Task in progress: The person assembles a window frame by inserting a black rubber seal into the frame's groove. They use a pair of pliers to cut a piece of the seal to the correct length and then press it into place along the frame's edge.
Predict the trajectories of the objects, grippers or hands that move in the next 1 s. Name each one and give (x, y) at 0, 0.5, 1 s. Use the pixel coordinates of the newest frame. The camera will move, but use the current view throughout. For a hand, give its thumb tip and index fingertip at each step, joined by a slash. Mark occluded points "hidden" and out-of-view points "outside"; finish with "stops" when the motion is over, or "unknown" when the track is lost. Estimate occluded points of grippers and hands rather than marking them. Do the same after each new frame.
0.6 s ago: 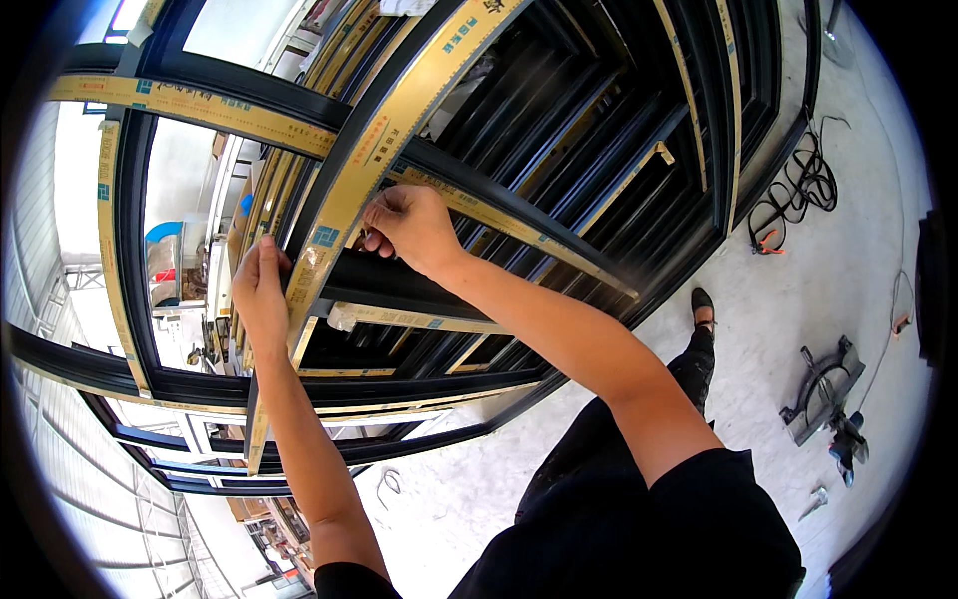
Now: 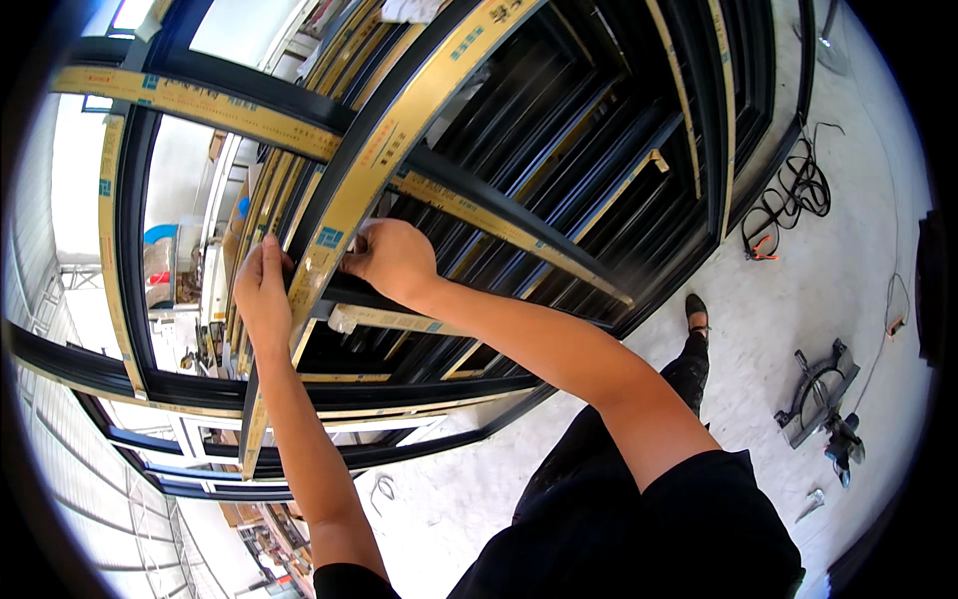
left hand: (265, 236)/(282, 263) (263, 244)/(277, 270) (402, 162)/(378, 142)
right hand: (342, 264)/(364, 256) (647, 82)/(639, 99) (728, 506)/(724, 509)

